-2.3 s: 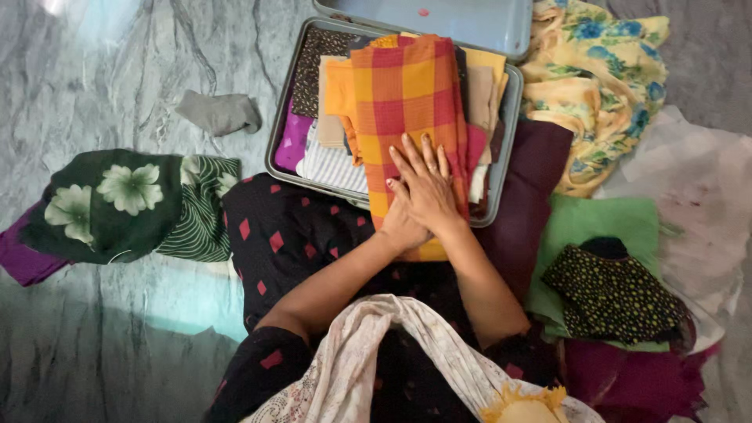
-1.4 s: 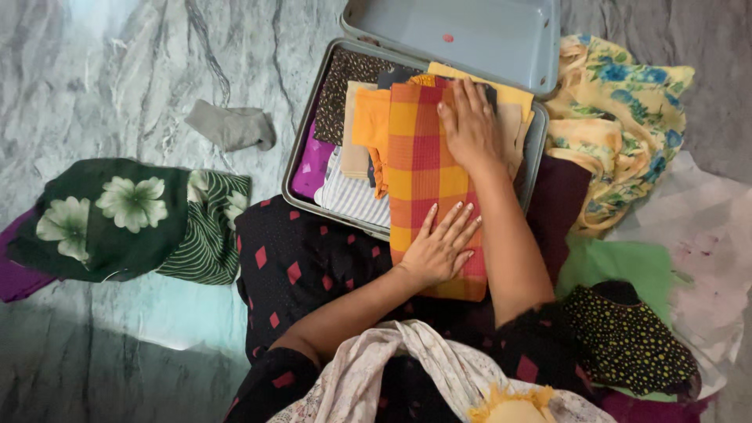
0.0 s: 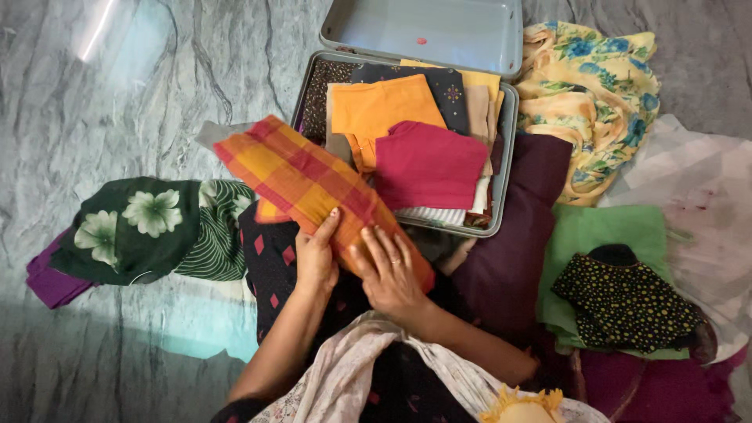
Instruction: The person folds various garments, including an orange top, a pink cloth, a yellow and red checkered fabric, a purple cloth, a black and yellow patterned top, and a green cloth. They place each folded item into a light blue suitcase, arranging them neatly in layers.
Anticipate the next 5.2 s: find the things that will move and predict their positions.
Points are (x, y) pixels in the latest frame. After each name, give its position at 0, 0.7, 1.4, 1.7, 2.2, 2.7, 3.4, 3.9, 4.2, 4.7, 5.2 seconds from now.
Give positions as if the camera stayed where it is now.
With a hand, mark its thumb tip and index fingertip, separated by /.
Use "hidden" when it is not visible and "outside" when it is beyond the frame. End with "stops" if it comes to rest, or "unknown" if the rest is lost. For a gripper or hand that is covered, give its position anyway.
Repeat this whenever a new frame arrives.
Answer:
yellow and red checkered fabric: (323, 197) (392, 123) (395, 126) (394, 126) (391, 126) (403, 129) (394, 129) (390, 132) (389, 133) (397, 128) (401, 132)
left hand: (335, 212)/(334, 197) (309, 173)/(292, 166) (351, 89)/(373, 71) (367, 87)/(370, 68) (426, 118)/(417, 88) (333, 116)/(313, 99) (403, 115)/(401, 89) (396, 120)/(371, 84) (370, 127)/(343, 96) (322, 141)/(285, 124) (410, 105)/(402, 83)
right hand: (365, 273)/(354, 243) (447, 200)/(430, 158) (391, 99)/(401, 78) (389, 103)/(400, 81) (425, 119)/(441, 97) (491, 150)/(496, 137) (402, 113)/(409, 93) (404, 129)/(426, 107) (444, 146)/(467, 126) (492, 139)/(518, 125) (409, 109)/(419, 90)

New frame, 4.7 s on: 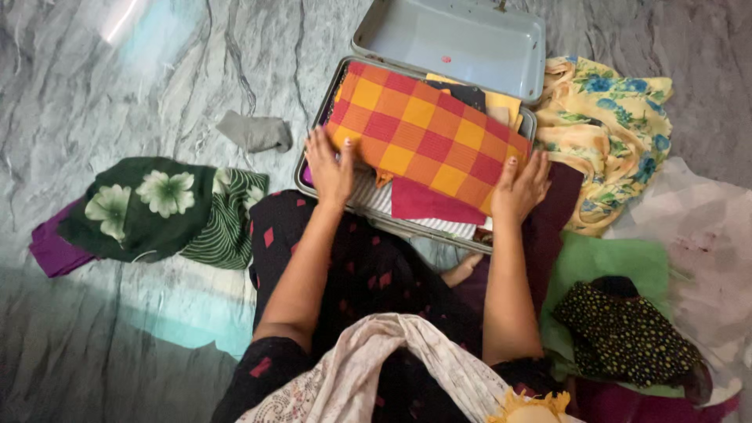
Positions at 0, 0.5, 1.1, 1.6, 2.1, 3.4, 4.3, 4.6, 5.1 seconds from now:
yellow and red checkered fabric: (425, 137) (427, 143) (418, 150) (419, 147) (429, 153) (420, 147) (425, 158) (425, 153) (412, 151)
left hand: (354, 140)/(321, 121) (441, 119)/(435, 97) (432, 119)/(406, 92) (409, 117)/(382, 82) (391, 137)/(371, 100) (497, 167)/(494, 137) (411, 111)/(399, 91) (414, 111)/(396, 92) (413, 108)/(394, 87)
right hand: (514, 160)/(538, 150) (437, 123)/(448, 107) (459, 146)/(479, 131) (498, 174)/(508, 159) (397, 130)/(416, 100) (509, 176)/(508, 176) (394, 122)/(416, 98) (415, 131)/(435, 106) (496, 153)/(502, 146)

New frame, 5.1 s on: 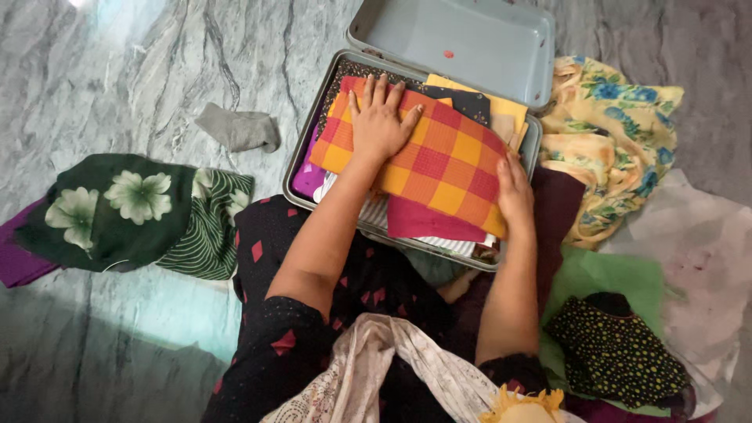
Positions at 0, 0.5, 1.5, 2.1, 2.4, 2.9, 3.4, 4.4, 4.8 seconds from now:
yellow and red checkered fabric: (415, 153) (427, 157) (419, 147) (414, 146) (421, 154) (425, 163) (421, 164) (432, 162) (427, 159)
left hand: (420, 108)/(400, 82) (417, 109)/(397, 82) (433, 130)/(408, 96) (467, 137)/(458, 111) (409, 103)/(385, 78) (405, 109)/(384, 82) (410, 117)/(385, 85) (365, 182)/(340, 142) (364, 185)/(338, 144)
right hand: (504, 161)/(509, 151) (398, 145)/(426, 114) (502, 179)/(513, 166) (501, 180)/(510, 168) (507, 184)/(517, 170) (377, 150)/(397, 115) (444, 147)/(469, 129) (399, 153)/(436, 125) (428, 155)/(463, 133)

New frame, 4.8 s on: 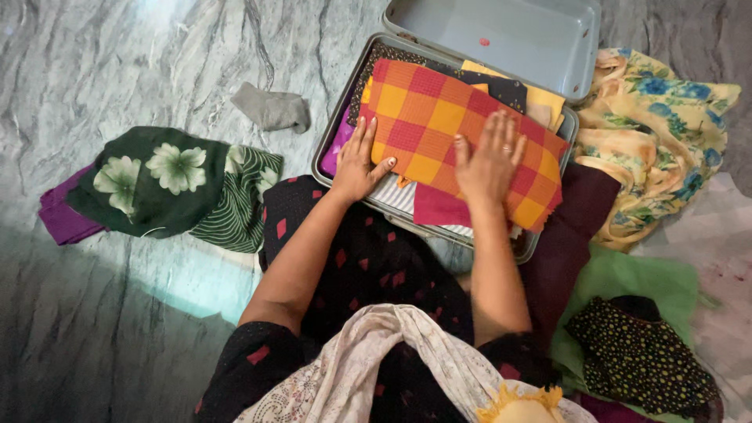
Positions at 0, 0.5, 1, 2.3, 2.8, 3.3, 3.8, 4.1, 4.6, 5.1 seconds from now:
dark green floral cloth: (175, 187) (175, 187) (175, 187) (199, 186) (230, 235) (215, 297) (197, 285) stops
folded purple cloth: (66, 213) (66, 213) (66, 213) (66, 213) (66, 213) (66, 213) (213, 189) (227, 204) (299, 199) (458, 231)
left hand: (394, 161)/(371, 120) (388, 160)/(364, 122) (382, 163)/(358, 127) (213, 198)/(176, 193) (232, 278)/(238, 266) (153, 261)/(142, 262) (272, 204)/(247, 187) (258, 202)/(248, 200) (250, 194)/(258, 183) (385, 203)/(401, 200)
right hand: (460, 134)/(497, 114) (544, 181)/(549, 172) (466, 177)/(499, 150) (557, 191)/(556, 189) (553, 194)/(552, 193) (555, 194)/(552, 195) (549, 189)/(546, 189) (544, 186)/(540, 187) (544, 193)/(558, 185) (454, 216)/(469, 186)

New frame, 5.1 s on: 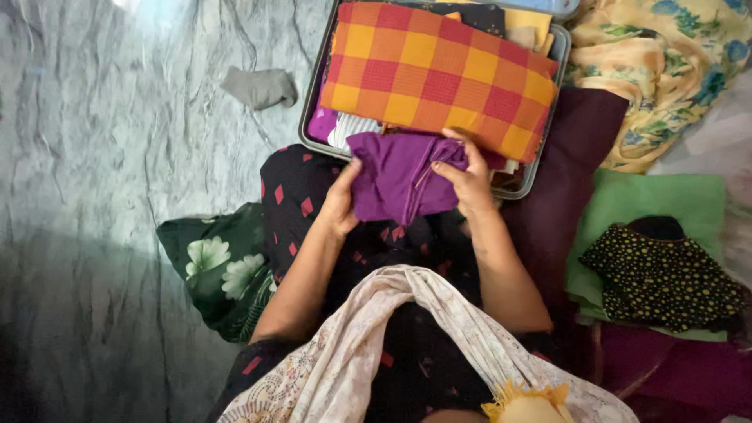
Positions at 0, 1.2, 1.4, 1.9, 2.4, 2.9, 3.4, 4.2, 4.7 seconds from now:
folded purple cloth: (405, 176) (462, 81) (462, 78) (464, 74) (464, 75) (469, 74) (506, 62) (461, 88) (457, 88)
left hand: (358, 164)/(378, 159) (455, 72)/(451, 32) (425, 68)/(408, 28) (492, 85)/(486, 47) (485, 116)/(477, 57) (454, 125)/(473, 72) (460, 60)/outside (475, 98)/(487, 68) (464, 94)/(463, 53)
right hand: (432, 166)/(445, 132) (468, 84)/(494, 54) (497, 94)/(526, 67) (445, 99)/(472, 57) (480, 95)/(519, 62) (534, 95)/(537, 86) (575, 102)/(568, 87) (469, 119)/(484, 84) (458, 114)/(488, 80)

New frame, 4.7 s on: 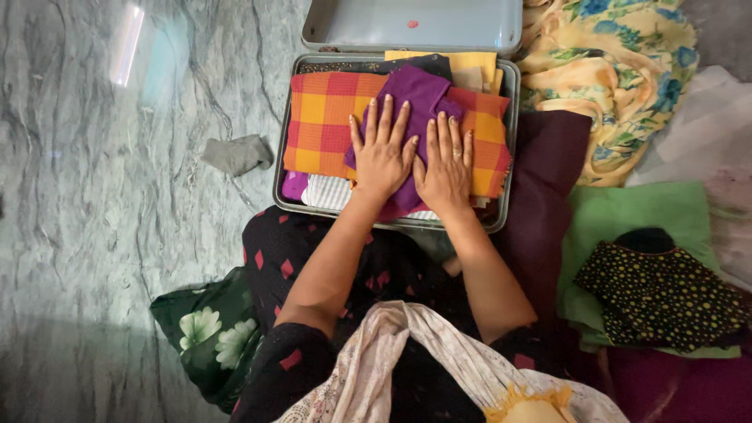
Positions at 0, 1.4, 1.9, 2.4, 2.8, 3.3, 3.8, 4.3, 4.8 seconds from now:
folded purple cloth: (408, 133) (387, 198) (393, 202) (371, 196) (336, 203) (337, 192) stops
left hand: (415, 137)/(406, 102) (344, 220)/(337, 204) (380, 222)/(367, 187) (352, 202)/(359, 185) (313, 223)/(320, 209) (333, 202)/(331, 190) (340, 194)/(327, 181) (335, 194)/(323, 168) (333, 180)/(307, 161)
right hand: (414, 156)/(435, 121) (413, 171)/(407, 162) (417, 203)/(435, 166) (397, 232)/(391, 234) (370, 233)/(352, 226) (368, 210)/(352, 193) (356, 218)/(344, 200) (305, 219)/(305, 188) (351, 223)/(360, 180)

